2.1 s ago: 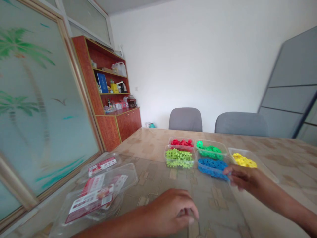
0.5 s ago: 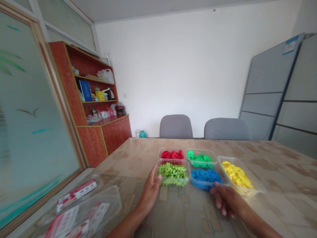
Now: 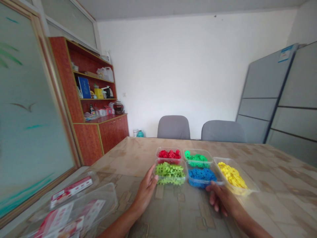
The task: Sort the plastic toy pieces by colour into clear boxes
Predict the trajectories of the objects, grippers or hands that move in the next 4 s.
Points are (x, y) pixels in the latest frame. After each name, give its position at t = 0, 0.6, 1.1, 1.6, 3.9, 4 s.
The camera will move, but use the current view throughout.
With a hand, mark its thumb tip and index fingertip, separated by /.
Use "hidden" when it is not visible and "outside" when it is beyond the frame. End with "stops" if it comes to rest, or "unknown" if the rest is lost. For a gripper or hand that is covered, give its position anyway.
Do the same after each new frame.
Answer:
left hand: (157, 175)/(155, 165) (154, 175)/(152, 165) (153, 175)/(152, 165) (156, 179)/(158, 167) (163, 195)/(174, 192) (163, 196)/(175, 192)
right hand: (208, 181)/(206, 191) (206, 192)/(204, 198) (203, 194)/(201, 200) (211, 182)/(204, 181) unknown

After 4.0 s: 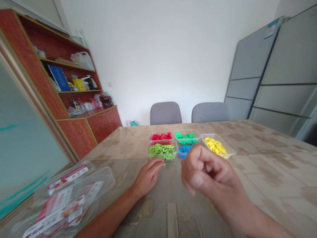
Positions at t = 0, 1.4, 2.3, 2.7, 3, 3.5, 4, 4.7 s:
clear box of yellow toy pieces: (217, 145) (226, 139) (188, 201) (184, 204) (185, 206) stops
plain clear plastic lid: (86, 188) (86, 188) (86, 188) (83, 196) (90, 182) (166, 195) (187, 200) (186, 201)
left hand: (156, 170)/(166, 165) (158, 174)/(169, 174) unknown
right hand: (193, 177)/(199, 183) (239, 139)/(238, 143) (188, 174)/(190, 185) (185, 177)/(183, 185) (186, 164)/(183, 171) (177, 164)/(172, 163) (192, 171)/(190, 177) (192, 170)/(193, 179)

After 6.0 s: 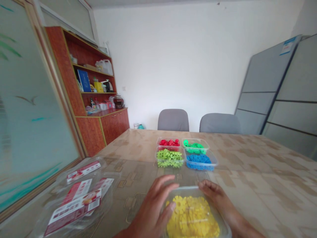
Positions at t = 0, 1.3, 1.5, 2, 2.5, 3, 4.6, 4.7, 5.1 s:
clear box of yellow toy pieces: (193, 216) (195, 215) (195, 212) (195, 198) (194, 200) (196, 196) hidden hidden (268, 163)
plain clear plastic lid: (195, 211) (195, 210) (196, 209) (196, 194) (196, 195) (197, 190) hidden hidden (269, 158)
left hand: (174, 207)/(178, 188) (185, 223)/(188, 204) (187, 230)/(189, 199) (172, 201)/(167, 177) (172, 197)/(170, 182) (177, 196)/(174, 181) (119, 156)/(122, 153) (113, 157)/(116, 156) unknown
right hand: (198, 183)/(202, 193) (216, 219)/(196, 191) (213, 214)/(195, 192) (211, 189)/(206, 174) (196, 232)/(186, 184) (199, 211)/(185, 190) unknown

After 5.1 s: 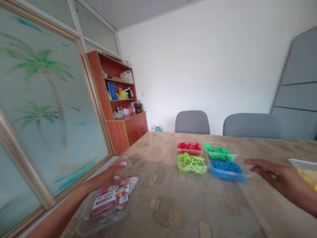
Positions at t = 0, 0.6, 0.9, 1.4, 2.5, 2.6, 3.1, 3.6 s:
clear box of blue toy pieces: (227, 171) (227, 171) (227, 171) (227, 171) (227, 171) (227, 171) (226, 169) (244, 199)
clear lid with red and white label: (114, 200) (116, 199) (168, 210) (204, 212) (222, 179) (222, 180) (224, 183) (226, 173)
right hand: (256, 171)/(245, 165) (237, 179)/(231, 177) (220, 192)/(208, 192) (222, 196)/(216, 201) unknown

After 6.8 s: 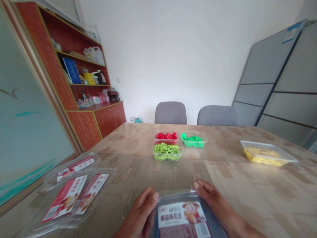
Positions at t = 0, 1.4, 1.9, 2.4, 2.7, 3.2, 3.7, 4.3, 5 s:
clear box of blue toy pieces: (187, 223) (188, 221) (187, 220) (187, 219) (186, 220) (183, 220) (183, 221) (185, 222) (178, 200)
clear lid with red and white label: (184, 219) (186, 216) (185, 216) (184, 214) (185, 214) (183, 213) (182, 213) (184, 214) (177, 190)
left hand: (159, 192)/(153, 209) outside/(184, 201) (175, 224)/(183, 203) (174, 224)/(181, 203) (175, 224)/(184, 202) (158, 212)/(158, 180) (155, 208)/(156, 204) (154, 211)/(156, 191) (155, 188)/(155, 175)
right hand: (193, 183)/(198, 195) (192, 182)/(200, 193) (195, 181)/(201, 197) (198, 177)/(201, 196) (198, 186)/(204, 198) (196, 184)/(201, 196) (196, 185)/(199, 196) (198, 186)/(189, 186) (197, 188)/(190, 182)

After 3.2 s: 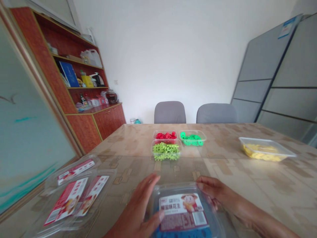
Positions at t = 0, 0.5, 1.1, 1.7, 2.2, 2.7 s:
clear box of blue toy pieces: (183, 218) (183, 219) (184, 219) (178, 199) stops
clear lid with red and white label: (183, 211) (182, 211) (184, 212) (176, 189) stops
left hand: (158, 211)/(158, 180) (155, 207)/(156, 203) (154, 210)/(157, 191) (154, 187)/(154, 175) (153, 187)/(154, 175) (153, 191)/(154, 174)
right hand: (195, 182)/(200, 194) (195, 183)/(198, 193) (197, 184)/(189, 185) (196, 186)/(190, 181) (197, 187)/(188, 180) (197, 186)/(193, 176)

